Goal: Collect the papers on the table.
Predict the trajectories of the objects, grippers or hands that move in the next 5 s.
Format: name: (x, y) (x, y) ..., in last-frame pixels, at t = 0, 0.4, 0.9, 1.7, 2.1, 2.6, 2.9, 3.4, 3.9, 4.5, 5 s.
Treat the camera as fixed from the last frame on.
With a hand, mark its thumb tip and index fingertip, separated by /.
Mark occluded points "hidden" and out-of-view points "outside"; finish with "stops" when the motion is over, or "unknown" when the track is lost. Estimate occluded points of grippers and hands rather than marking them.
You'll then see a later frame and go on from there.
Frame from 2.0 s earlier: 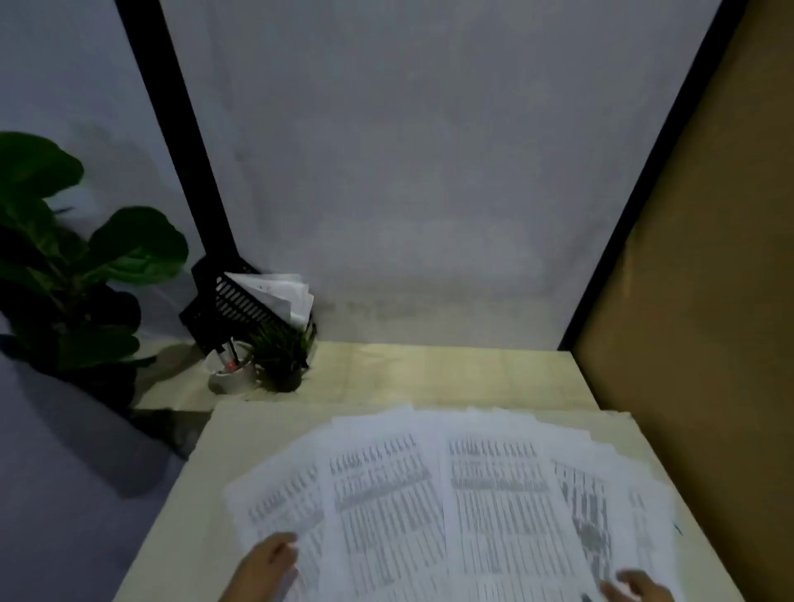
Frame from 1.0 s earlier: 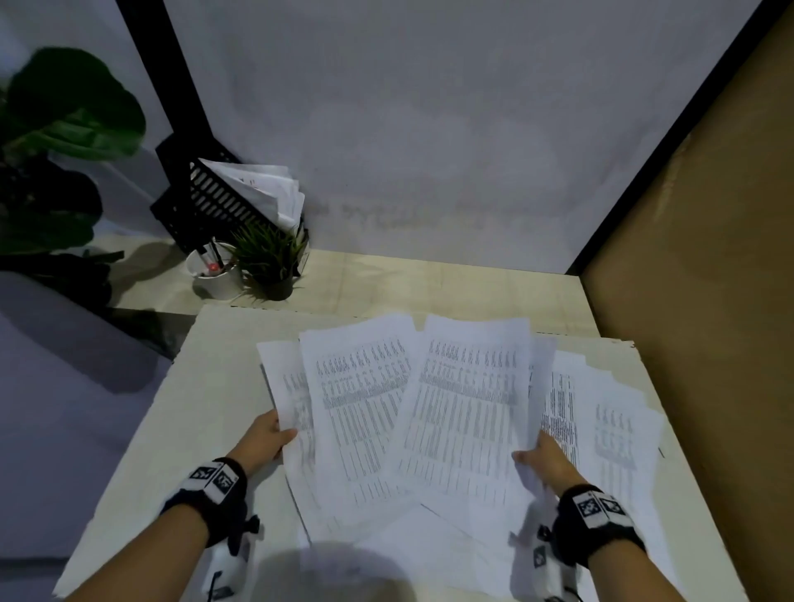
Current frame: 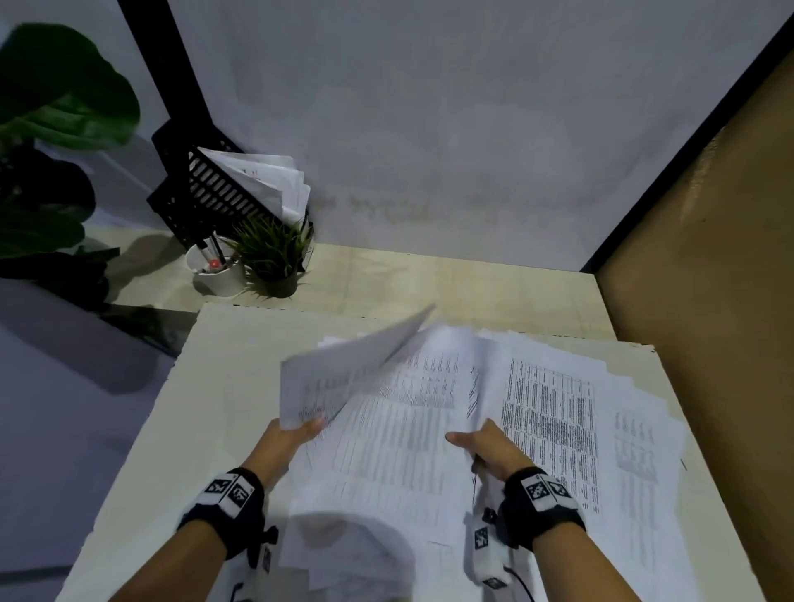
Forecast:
stack of printed papers: (391, 428) (391, 432) (393, 414) (424, 388) (423, 426) (414, 421) (408, 392) (402, 404) (401, 394) (392, 385) (388, 400)
left hand: (329, 414)/(325, 396) (333, 429)/(328, 403) (343, 419)/(331, 391) (358, 371)/(354, 362) (348, 443)/(341, 361) (363, 399)/(344, 368) (344, 397)/(327, 346) (359, 397)/(354, 328) (352, 372)/(355, 331) (337, 368)/(348, 308) (333, 386)/(349, 336)
right hand: (449, 436)/(472, 435) (450, 446)/(469, 439) (450, 434)/(455, 437) (476, 381)/(484, 366) (497, 411)/(496, 353) (456, 405)/(462, 370) (470, 404)/(478, 357) (463, 374)/(458, 326) (456, 370)/(455, 331) (445, 350)/(456, 332) (443, 362)/(452, 342)

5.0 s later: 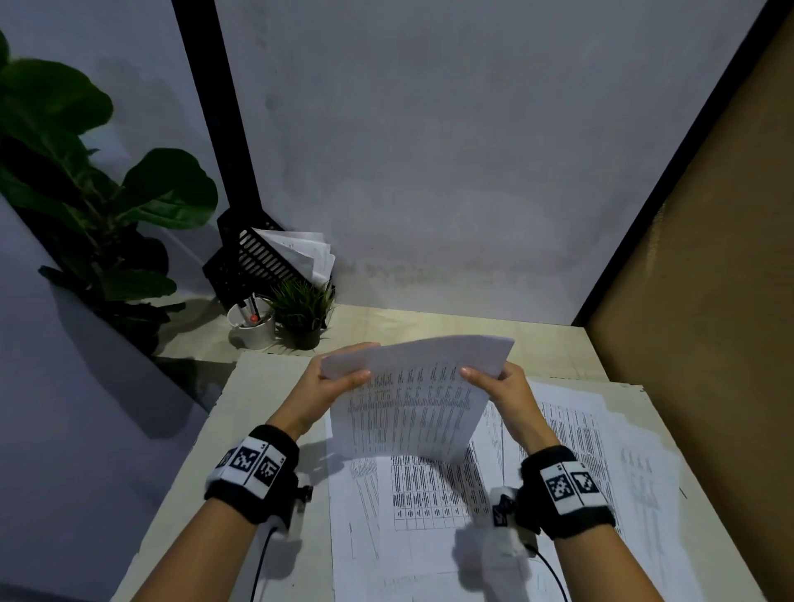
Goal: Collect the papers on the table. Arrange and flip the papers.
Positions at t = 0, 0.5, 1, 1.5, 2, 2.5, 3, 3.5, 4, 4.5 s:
stack of printed papers: (412, 397) (413, 397) (433, 393) (408, 397) (402, 398) (409, 394) (399, 401) (381, 405) (402, 412) (405, 414)
bunch of sheets with dark printed table: (578, 444) (578, 444) (578, 444) (578, 444) (578, 444) (591, 454) (570, 447) (604, 463) (609, 476) (616, 476)
left hand: (375, 377)/(381, 351) (385, 377)/(377, 364) (388, 403)/(383, 418) (368, 417)/(372, 419) (364, 416)/(368, 421) (371, 412)/(376, 414) (360, 419)/(365, 421) (344, 426)/(346, 429) (364, 429)/(367, 429) (365, 432)/(370, 433)
right hand: (453, 372)/(459, 359) (448, 386)/(450, 369) (517, 415)/(527, 404) (600, 504)/(670, 514) (600, 506)/(672, 516) (607, 517)/(657, 512) (573, 488)/(621, 500) (620, 525)/(639, 533) (622, 537)/(643, 539) (638, 534)/(640, 528)

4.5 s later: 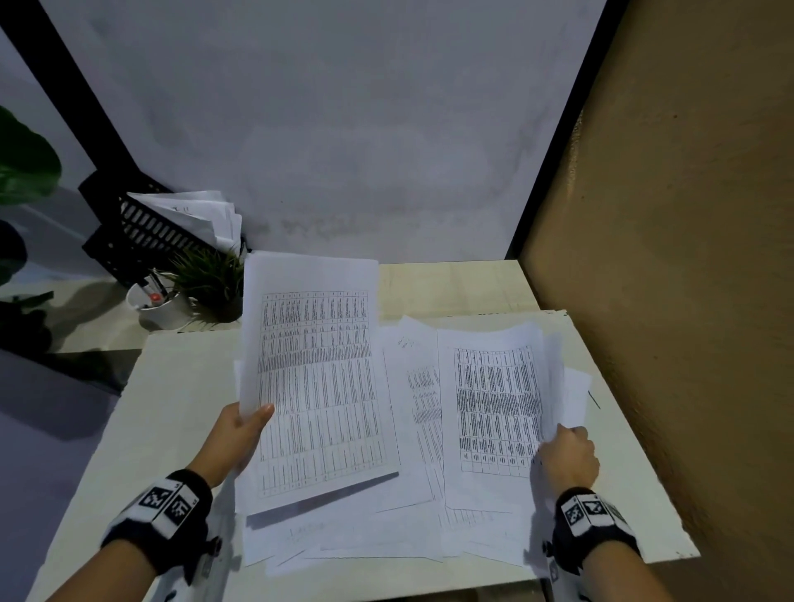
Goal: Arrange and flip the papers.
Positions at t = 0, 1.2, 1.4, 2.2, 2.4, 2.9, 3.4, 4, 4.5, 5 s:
stack of printed papers: (316, 377) (327, 379) (327, 380) (313, 378) (297, 370) (264, 437) (353, 309) (341, 364) (333, 346) (319, 366)
bunch of sheets with dark printed table: (500, 412) (544, 336) (585, 321) (530, 330) (457, 322) (358, 306) hidden hidden hidden hidden
left hand: (271, 404)/(281, 403) (282, 403)/(292, 402) (285, 404)/(295, 400) (278, 403)/(282, 396) (295, 387)/(305, 385) (261, 337)/(297, 338) (291, 358)/(299, 330) (287, 364)/(293, 321) (268, 337)/(288, 311) (241, 303)/(281, 297)
right hand: (552, 450)/(556, 443) (633, 350)/(624, 354) (692, 334)/(685, 330) (608, 369)/(605, 380) (533, 359)/(530, 352) (430, 350)/(432, 321) (402, 349)/(413, 340) (384, 345)/(395, 310) (384, 320)/(387, 305) (384, 284)/(379, 306)

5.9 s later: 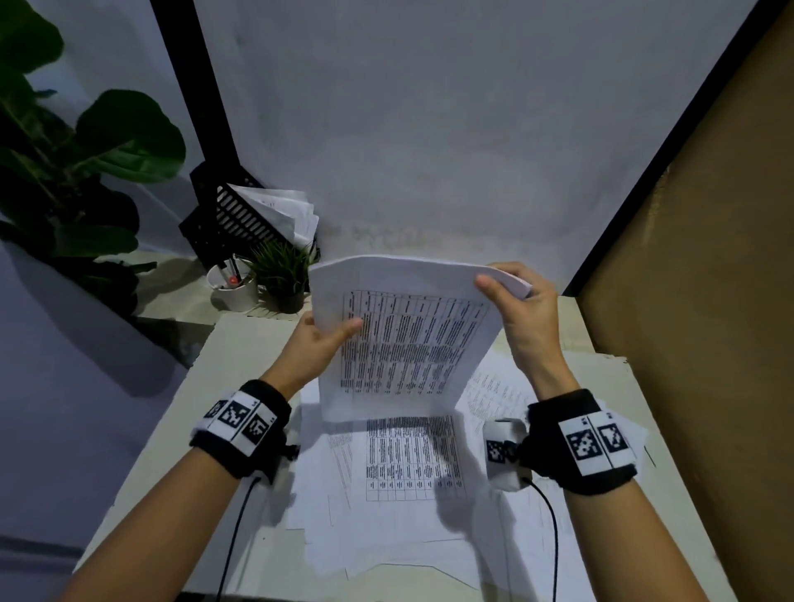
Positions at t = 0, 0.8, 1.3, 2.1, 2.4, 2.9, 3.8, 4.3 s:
stack of printed papers: (403, 338) (416, 349) (387, 374) (395, 382) (401, 377) (411, 366) (441, 382) (434, 380)
bunch of sheets with faint printed tables: (502, 391) (502, 391) (502, 391) (586, 440) (613, 427) (623, 371) hidden hidden
left hand: (362, 319)/(365, 307) (373, 369)/(369, 372) (347, 387)/(353, 394) (354, 395)/(357, 394) (360, 392)/(365, 390) (401, 383)/(407, 377) (407, 394)/(403, 357) (395, 365)/(393, 331)
right hand: (477, 282)/(480, 274) (457, 359)/(456, 352) (584, 481)/(627, 502) (610, 435)/(604, 448) (665, 414)/(656, 420) (674, 381)/(653, 381) (480, 398)/(487, 371) (484, 370)/(495, 350)

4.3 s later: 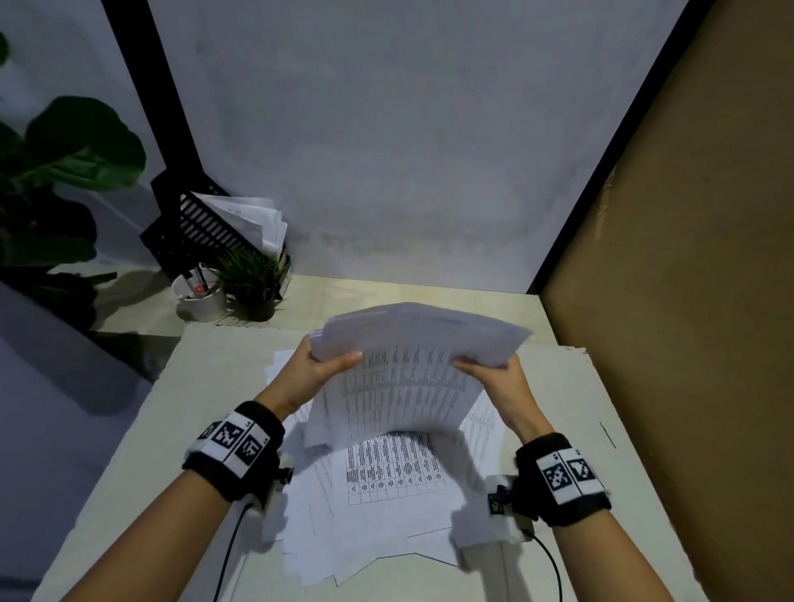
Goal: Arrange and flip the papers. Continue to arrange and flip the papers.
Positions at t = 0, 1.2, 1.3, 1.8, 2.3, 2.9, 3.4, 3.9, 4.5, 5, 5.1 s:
stack of printed papers: (403, 372) (398, 370) (397, 370) (394, 372) (385, 377) (383, 376) (382, 378) (384, 388) (446, 398) (449, 430) (449, 431)
bunch of white printed sheets: (354, 503) (354, 503) (354, 503) (354, 503) (354, 503) (354, 503) (354, 503) (354, 503) (354, 503) (285, 410) (295, 411)
left hand: (364, 357)/(362, 328) (343, 310)/(362, 302) (348, 307)/(362, 301) (344, 309)/(366, 308) (346, 341)/(344, 326) (335, 323)/(351, 313) (338, 320)/(351, 309) (356, 382)/(347, 370) (288, 451)/(253, 433) (313, 429)/(303, 425) (320, 436)/(316, 432)
right hand: (451, 361)/(460, 341) (473, 310)/(452, 332) (471, 307)/(456, 336) (436, 334)/(440, 330) (424, 361)/(431, 348) (450, 323)/(435, 332) (440, 328)/(434, 328) (421, 395)/(425, 373) (478, 418)/(478, 417) (484, 451)/(484, 450) (485, 451)/(485, 449)

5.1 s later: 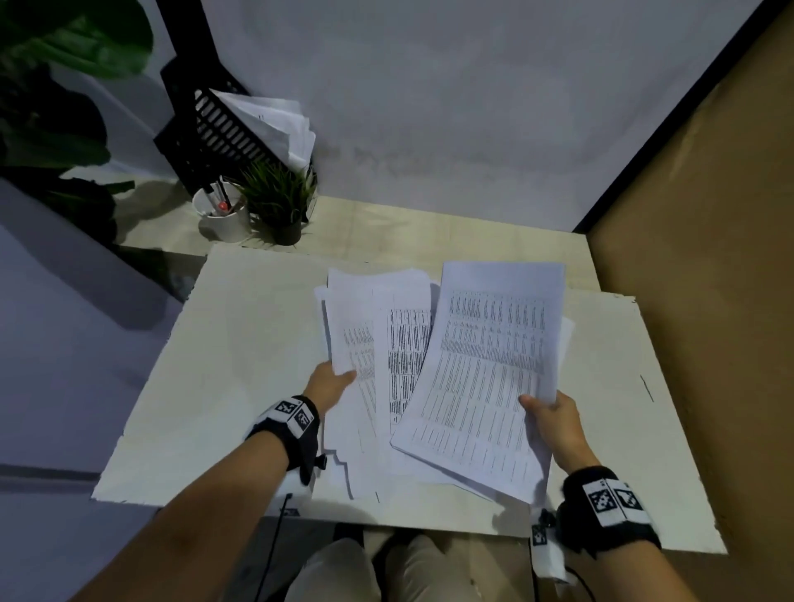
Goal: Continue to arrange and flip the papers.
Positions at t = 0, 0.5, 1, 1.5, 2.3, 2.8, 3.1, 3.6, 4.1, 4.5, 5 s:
stack of printed papers: (486, 375) (501, 361) (513, 357) (481, 374) (459, 313) (483, 293) (491, 308) (490, 352) (498, 362) (493, 359) (492, 342)
bunch of white printed sheets: (372, 370) (465, 390) (498, 414) (478, 436) hidden hidden hidden hidden hidden hidden hidden
left hand: (354, 369)/(348, 363) (326, 332)/(334, 352) (284, 295)/(296, 310) (288, 325)/(298, 347) (381, 305)/(375, 294) (449, 321)/(420, 287) (444, 336)/(431, 314) (469, 350)/(435, 308) (446, 265)/(450, 257) (428, 267)/(446, 262) (458, 303)/(451, 294)
right hand: (523, 397)/(522, 395) (544, 376)/(544, 372) (555, 368)/(554, 365) (526, 372)/(525, 373) (541, 309)/(524, 310) (520, 326)/(525, 304) (510, 343)/(517, 321) (533, 350)/(526, 309) (590, 262)/(565, 268) (577, 273)/(549, 273) (536, 297)/(554, 279)

